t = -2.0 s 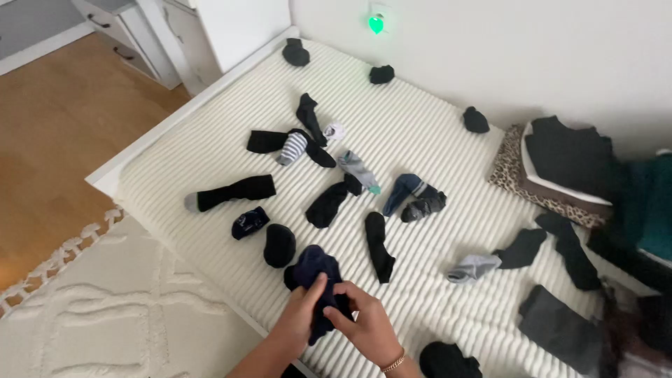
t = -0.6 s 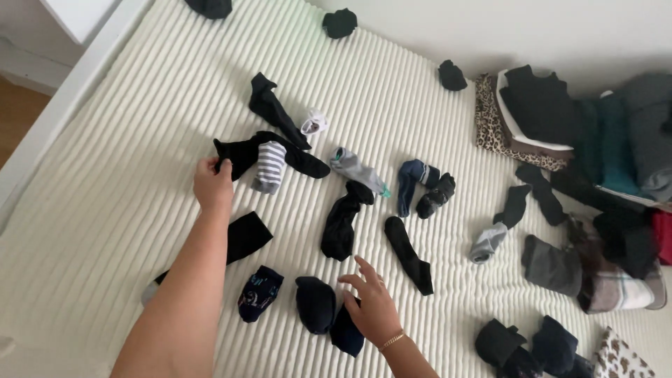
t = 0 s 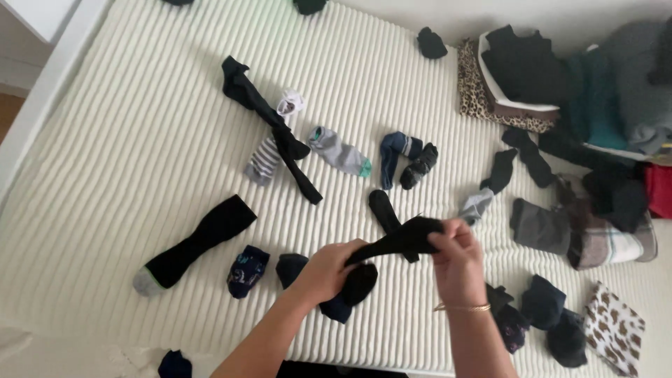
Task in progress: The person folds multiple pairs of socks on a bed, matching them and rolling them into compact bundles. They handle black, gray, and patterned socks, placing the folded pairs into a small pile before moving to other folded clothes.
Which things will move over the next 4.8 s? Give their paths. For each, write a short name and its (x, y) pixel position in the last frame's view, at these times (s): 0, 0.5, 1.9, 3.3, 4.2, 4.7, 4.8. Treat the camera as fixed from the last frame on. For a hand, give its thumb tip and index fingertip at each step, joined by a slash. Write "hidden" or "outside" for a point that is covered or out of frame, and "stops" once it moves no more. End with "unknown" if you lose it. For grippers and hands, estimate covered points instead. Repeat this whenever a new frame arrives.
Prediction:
long black sock: (388, 245) (455, 262) (418, 274) (353, 331) (227, 362) (386, 297) (407, 305)
left hand: (360, 267)/(373, 248) (451, 295)/(443, 304) (412, 280)/(414, 263) (365, 357)/(364, 350) outside (291, 353)/(295, 358) (342, 338)/(334, 354)
right hand: (433, 237)/(451, 239) (525, 242)/(540, 241) (442, 284)/(458, 272) (382, 337)/(349, 307) (286, 229)/(292, 228) (495, 217)/(492, 220) (487, 238)/(498, 258)

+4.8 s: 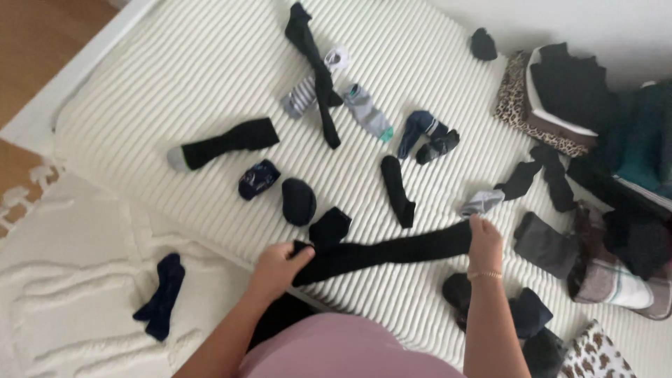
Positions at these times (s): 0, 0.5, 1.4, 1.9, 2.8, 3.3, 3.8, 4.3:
long black sock: (380, 253) (382, 254) (401, 261) stops
long black sock: (327, 110) (325, 98) (396, 199) (400, 215) (389, 222) (397, 223) (404, 242) (419, 241)
left hand: (313, 251)/(301, 266) (339, 132)/(330, 125) (398, 235)/(401, 208) (381, 226)/(400, 209) (375, 215)/(374, 179) (373, 218)/(381, 205) (399, 259)/(409, 230) (401, 230)/(411, 219)
right hand: (474, 217)/(479, 236) (452, 230)/(447, 232) (403, 232)/(396, 228) (412, 227)/(407, 229) (380, 230)/(403, 228) (393, 240)/(410, 226) (412, 244)/(416, 226) (432, 246)/(432, 219)

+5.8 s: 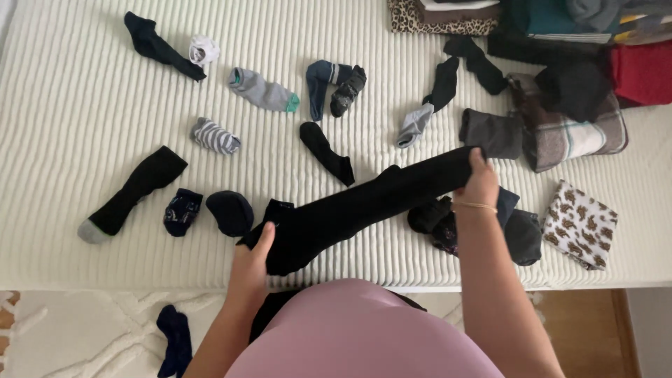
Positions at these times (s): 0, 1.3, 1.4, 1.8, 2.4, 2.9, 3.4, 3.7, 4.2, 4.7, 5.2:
long black sock: hidden (348, 215) (344, 214) (319, 221) (320, 228) (313, 204) (319, 223) (332, 219) (329, 245) stops
long black sock: (362, 207) (350, 210) (345, 210) (319, 217) (320, 224) (313, 201) (319, 223) (332, 219) (329, 245) stops
gray sock with green toe: (415, 125) (415, 125) (415, 125) (415, 125) (415, 125) (415, 125) (415, 125) (415, 125) (411, 124) (297, 161) (318, 171)
left hand: (279, 216)/(259, 234) (306, 244)/(296, 245) (313, 233)/(305, 235) (316, 219)/(311, 202) (319, 218)/(303, 201) (306, 204)/(311, 204) (307, 194)/(306, 193) (306, 186)/(302, 183) (308, 223)/(306, 212) (334, 169)/(322, 170) (318, 174)/(314, 171)
right hand: (464, 187)/(478, 147) (392, 168)/(407, 168) (372, 173)/(387, 168) (322, 220)/(323, 208) (324, 221)/(324, 217) (321, 219)/(329, 211) (349, 226)/(343, 227) (340, 185)/(329, 197) (405, 163)/(395, 155) (335, 196)/(320, 180) (331, 198)/(329, 192)

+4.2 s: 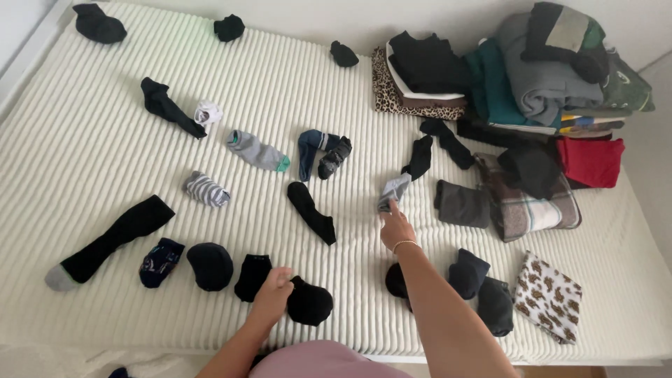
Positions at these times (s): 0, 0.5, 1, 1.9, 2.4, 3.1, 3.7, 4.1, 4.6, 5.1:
gray sock with green toe: (394, 192) (285, 224) (304, 234) (301, 259) (314, 263) (311, 283) (265, 246) (250, 241) stops
gray sock with green toe: (257, 151) (257, 151) (257, 151) (257, 151) (257, 151) (257, 151) (257, 151) (257, 151) (227, 199) (283, 252)
left hand: (291, 282)/(289, 270) (321, 232)/(310, 231) (306, 236)/(302, 233) (294, 255)/(289, 263) (315, 282)/(312, 254) (309, 278)/(323, 272) (237, 235)/(234, 237) (202, 247)/(207, 234) (186, 222)/(219, 224) (273, 229)/(276, 225)
right hand: (388, 227)/(378, 219) (320, 259)/(307, 242) (317, 260)/(315, 254) (321, 276)/(314, 271) (332, 261)/(336, 241) (293, 265)/(286, 249) (311, 220)/(317, 227) (271, 191)/(271, 184) (257, 221)/(240, 201) (290, 261)/(297, 256)

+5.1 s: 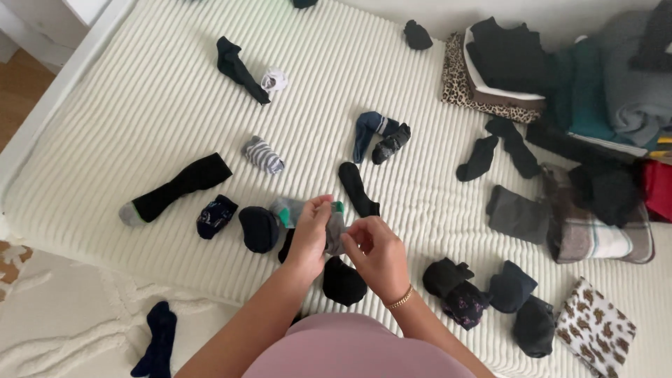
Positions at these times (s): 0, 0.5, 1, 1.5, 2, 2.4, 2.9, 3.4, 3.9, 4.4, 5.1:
gray sock with green toe: (291, 211) (291, 211) (291, 211) (291, 211) (291, 211) (291, 211) (291, 211) (306, 202) (327, 194) (338, 208) (328, 203)
gray sock with green toe: (334, 227) (346, 242) (353, 243) (349, 237) (374, 267) (381, 256) (328, 229) (322, 212) (329, 194) (338, 208) (328, 202)
left hand: (327, 203)/(330, 199) (356, 254)/(357, 217) (335, 243)/(334, 202) (327, 236)/(334, 218) (361, 285)/(369, 282) (378, 254)/(387, 256) (288, 225)/(287, 236) (292, 205)/(287, 203) (315, 191)/(317, 194) (319, 217)/(325, 196) (330, 219)/(331, 218)
right hand: (343, 236)/(350, 234) (345, 256)/(352, 247) (344, 255)/(360, 255) (359, 247)/(369, 236) (361, 209)/(356, 217) (332, 220)/(328, 233) (377, 212)/(375, 217) (344, 206)/(348, 211) (327, 203)/(341, 192) (351, 214)/(345, 204) (330, 227)/(335, 203)

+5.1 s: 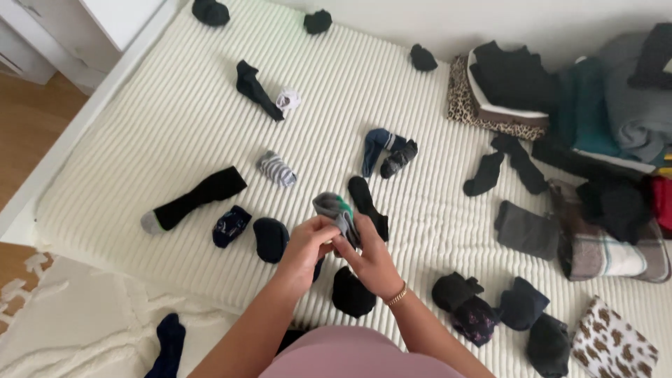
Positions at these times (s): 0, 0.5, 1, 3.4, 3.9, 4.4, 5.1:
gray sock with green toe: (337, 215) (340, 255) (337, 230) hidden hidden hidden (385, 260)
gray sock with green toe: (337, 215) (341, 255) (337, 230) hidden hidden hidden (385, 260)
dark crew sock: (521, 163) (521, 163) (521, 163) (459, 181) (408, 211) stops
dark crew sock: (256, 90) (256, 90) (256, 90) (256, 90) (256, 90) (289, 114) (346, 216)
left hand: (338, 232)/(339, 230) (340, 217)/(340, 219) (334, 219)/(332, 207) (336, 232)/(327, 191) (328, 190)/(327, 184) (299, 130)/(295, 129) (299, 231)/(301, 227)
right hand: (338, 238)/(343, 216) (362, 253)/(351, 243) (359, 246)/(353, 224) (462, 184)/(460, 186) unknown

